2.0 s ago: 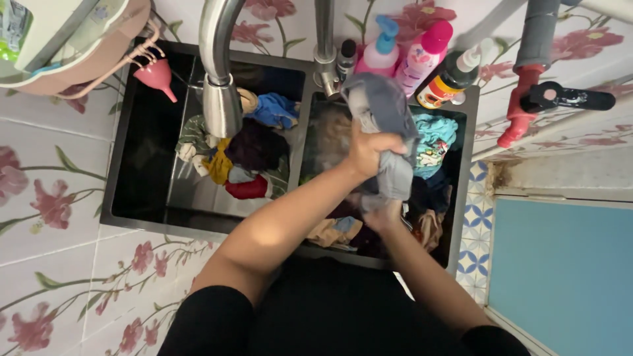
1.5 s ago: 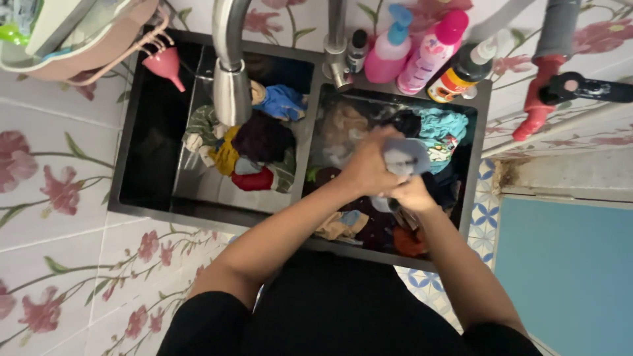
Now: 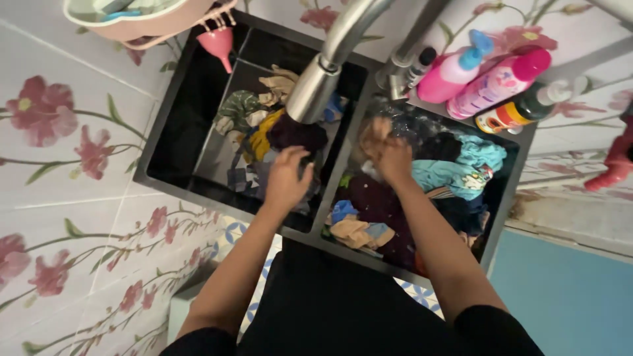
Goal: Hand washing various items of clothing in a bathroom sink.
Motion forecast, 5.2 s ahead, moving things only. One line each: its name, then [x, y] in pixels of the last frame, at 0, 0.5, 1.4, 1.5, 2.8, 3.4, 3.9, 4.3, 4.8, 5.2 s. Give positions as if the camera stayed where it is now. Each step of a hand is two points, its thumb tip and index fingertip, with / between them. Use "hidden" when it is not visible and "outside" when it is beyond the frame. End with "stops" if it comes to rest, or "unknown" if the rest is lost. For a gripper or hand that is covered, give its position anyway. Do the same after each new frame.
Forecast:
tan brown garment: [376, 138] [395, 159] [434, 175] [443, 163] [249, 163] stops
navy, pink and white garment: hidden hidden hidden hidden hidden [388, 165] [412, 169] [435, 172] [448, 177] [458, 174]
left hand: [311, 166]/[306, 152] [384, 144]/[389, 147] [399, 133]/[423, 160] [412, 138]/[419, 162] [314, 146]/[304, 130] [369, 144]/[367, 157] [399, 160]/[404, 148] [435, 195]/[424, 151] [436, 208]/[446, 176] [439, 199]/[429, 153]
right hand: [372, 150]/[378, 142] [410, 163]/[398, 160] [420, 146]/[415, 156] [419, 158]/[421, 148] [363, 160]/[362, 147] [403, 157]/[402, 144] [427, 156]/[419, 148] [430, 161]/[441, 153] [429, 180]/[444, 168] [476, 172]/[450, 151]

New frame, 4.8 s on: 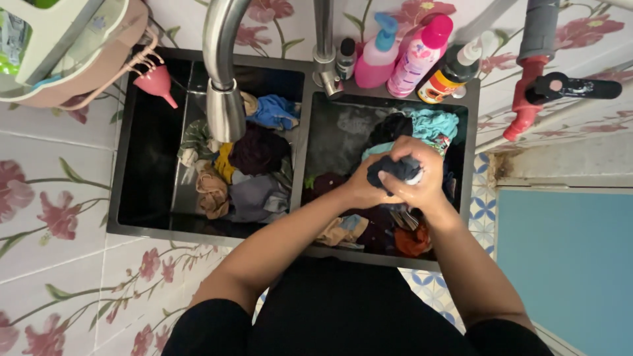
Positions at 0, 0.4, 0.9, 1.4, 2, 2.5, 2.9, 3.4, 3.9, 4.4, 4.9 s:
navy, pink and white garment: [396, 171] [412, 163] [409, 170] [331, 167] [195, 186] stops
beige and blue printed garment: [343, 230] [343, 230] [343, 230] [343, 230] [343, 230] [343, 230] [331, 199] [334, 146] [346, 128] [333, 133] [330, 138]
maroon dotted garment: [372, 223] [372, 223] [372, 223] [372, 223] [322, 197] [347, 163] [313, 164] stops
left hand: [405, 199]/[408, 166] [411, 188]/[392, 144] [412, 195]/[399, 159] [341, 178]/[321, 153] [267, 183]/[251, 170] [284, 190]/[284, 181] [288, 190]/[291, 183] [325, 198]/[329, 193] [344, 200]/[341, 187] [341, 176]/[331, 176] [344, 170]/[335, 161]
right hand: [383, 176]/[394, 162] [429, 158]/[402, 142] [427, 159]/[398, 148] [362, 158]/[358, 160] [332, 211]/[319, 179] [353, 131]/[355, 124] [323, 214]/[325, 182] [339, 146]/[345, 139] [339, 137]/[355, 136] [335, 138]/[341, 133] [334, 144]/[338, 138]

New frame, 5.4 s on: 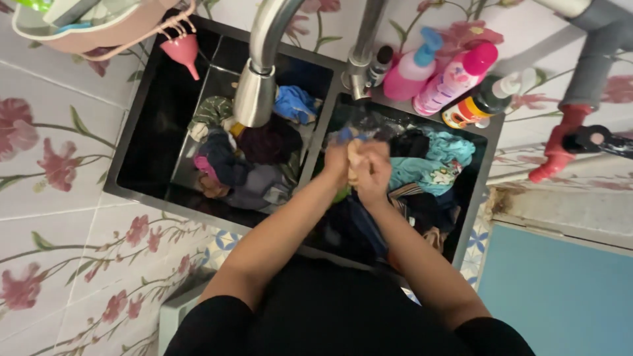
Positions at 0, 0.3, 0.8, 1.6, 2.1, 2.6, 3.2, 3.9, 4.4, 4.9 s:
beige and blue printed garment: [353, 153] [374, 174] [395, 186] [224, 140] [218, 139] stops
maroon dotted garment: [348, 165] [348, 165] [348, 165] [345, 158] [359, 130] [353, 148] [380, 162] [280, 135] [286, 123] [292, 111]
lime green garment: [339, 194] [339, 194] [339, 194] [339, 194] [339, 194] [339, 194] [339, 194] [318, 181] [343, 147] [339, 149]
left hand: [349, 133]/[357, 135] [370, 149]/[363, 141] [400, 229]/[412, 172] [269, 163]/[215, 151] [305, 179]/[299, 166] [345, 145]/[355, 156] [392, 170]/[363, 135] [302, 142]/[272, 129] [285, 171]/[277, 162] [318, 177]/[319, 167]
right hand: [361, 164]/[358, 160] [375, 158]/[370, 142] [395, 183]/[389, 183] [345, 165]/[347, 159] [350, 149]/[354, 131] [376, 152]/[371, 143] [394, 163]/[386, 149] [326, 190]/[335, 162] [351, 140]/[373, 127] [350, 143]/[353, 132]

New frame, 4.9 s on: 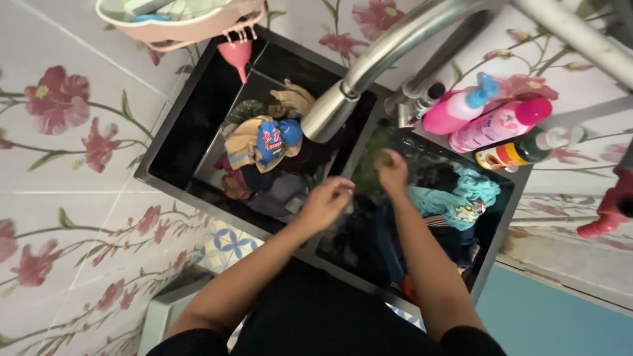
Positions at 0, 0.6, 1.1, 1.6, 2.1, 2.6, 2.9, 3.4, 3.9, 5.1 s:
lime green garment: [372, 168] [407, 201] [419, 220] [429, 225] [308, 158] [303, 179] stops
navy blue garment: [389, 247] [389, 247] [389, 247] [389, 247] [384, 238] [365, 210] [380, 187] [371, 184] [406, 195] [403, 203]
left hand: [347, 192]/[349, 183] [397, 187]/[402, 174] [426, 235]/[427, 173] [425, 245]/[433, 219] [318, 159]/[290, 138] [314, 183]/[293, 158] [315, 183]/[305, 159] [341, 194]/[341, 174] [394, 227]/[383, 156] [405, 237]/[413, 170]
right hand: [376, 163]/[381, 152] [427, 195]/[428, 168] [422, 210]/[416, 196] [429, 215]/[425, 196] [369, 244]/[385, 214] [370, 179]/[377, 181] [366, 182]/[388, 159] [359, 173]/[368, 170] [428, 173]/[426, 162] [389, 194]/[395, 193]

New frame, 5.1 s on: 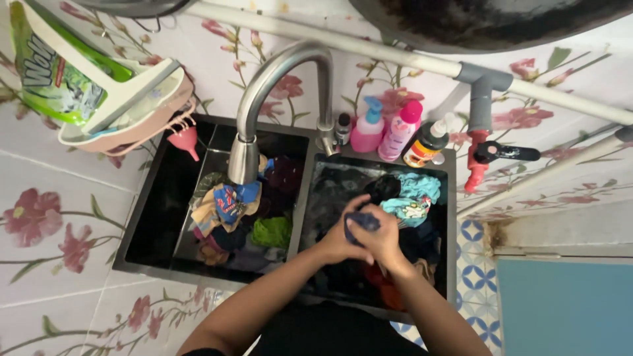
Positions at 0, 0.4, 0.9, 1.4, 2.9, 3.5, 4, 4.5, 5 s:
navy blue garment: [361, 225] [365, 232] [358, 196] [346, 213] [345, 218] [344, 221] [333, 238] [250, 240] [222, 246]
turquoise printed garment: [408, 209] [408, 209] [408, 209] [404, 211] [370, 209] [372, 214] [355, 229] [194, 211] [194, 203]
left hand: [373, 256]/[364, 196] [378, 258]/[381, 232] [369, 222]/[371, 197] [351, 235]/[348, 204] [373, 237]/[371, 193] [361, 232]/[354, 193] [352, 258]/[345, 211] [219, 216]/[204, 213] [285, 245]/[271, 222]
right hand: [352, 223]/[358, 221] [354, 239]/[362, 228] [366, 255]/[374, 199] [414, 206]/[411, 196] [425, 192]/[390, 184] [379, 234]/[358, 229] [343, 262]/[344, 239] [291, 265]/[286, 235] [332, 206]/[337, 184]

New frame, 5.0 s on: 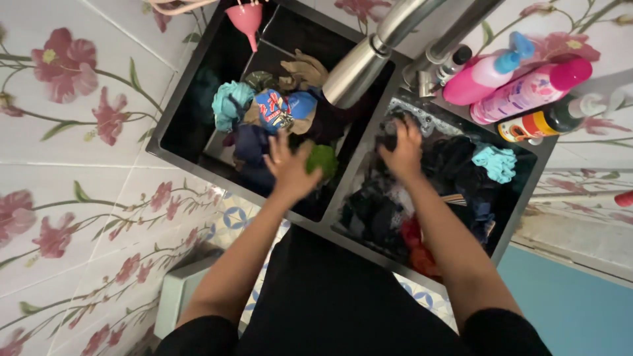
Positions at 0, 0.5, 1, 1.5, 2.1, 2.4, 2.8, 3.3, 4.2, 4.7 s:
small black garment: [394, 133] [394, 152] [420, 141] [433, 171] [428, 170] [404, 170] [362, 164] [289, 137] stops
dark patterned garment: [374, 210] [374, 210] [374, 210] [374, 210] [374, 210] [374, 210] [374, 210] [374, 210] [360, 202] [403, 180]
left hand: [320, 172]/[310, 143] [329, 183]/[331, 173] [358, 178]/[365, 176] [420, 162]/[420, 160] [410, 158]/[419, 152] [419, 161]/[415, 159] [378, 176]/[372, 156] [305, 154]/[280, 131] [333, 173]/[331, 164] [367, 170]/[367, 180]
right hand: [382, 142]/[396, 120] [380, 142]/[397, 128] [416, 138]/[414, 128] [428, 174]/[445, 165] [419, 170]/[421, 162] [412, 169]/[407, 150] [392, 191]/[374, 154] [361, 209]/[364, 173] [360, 200]/[362, 177] [406, 163]/[405, 152]

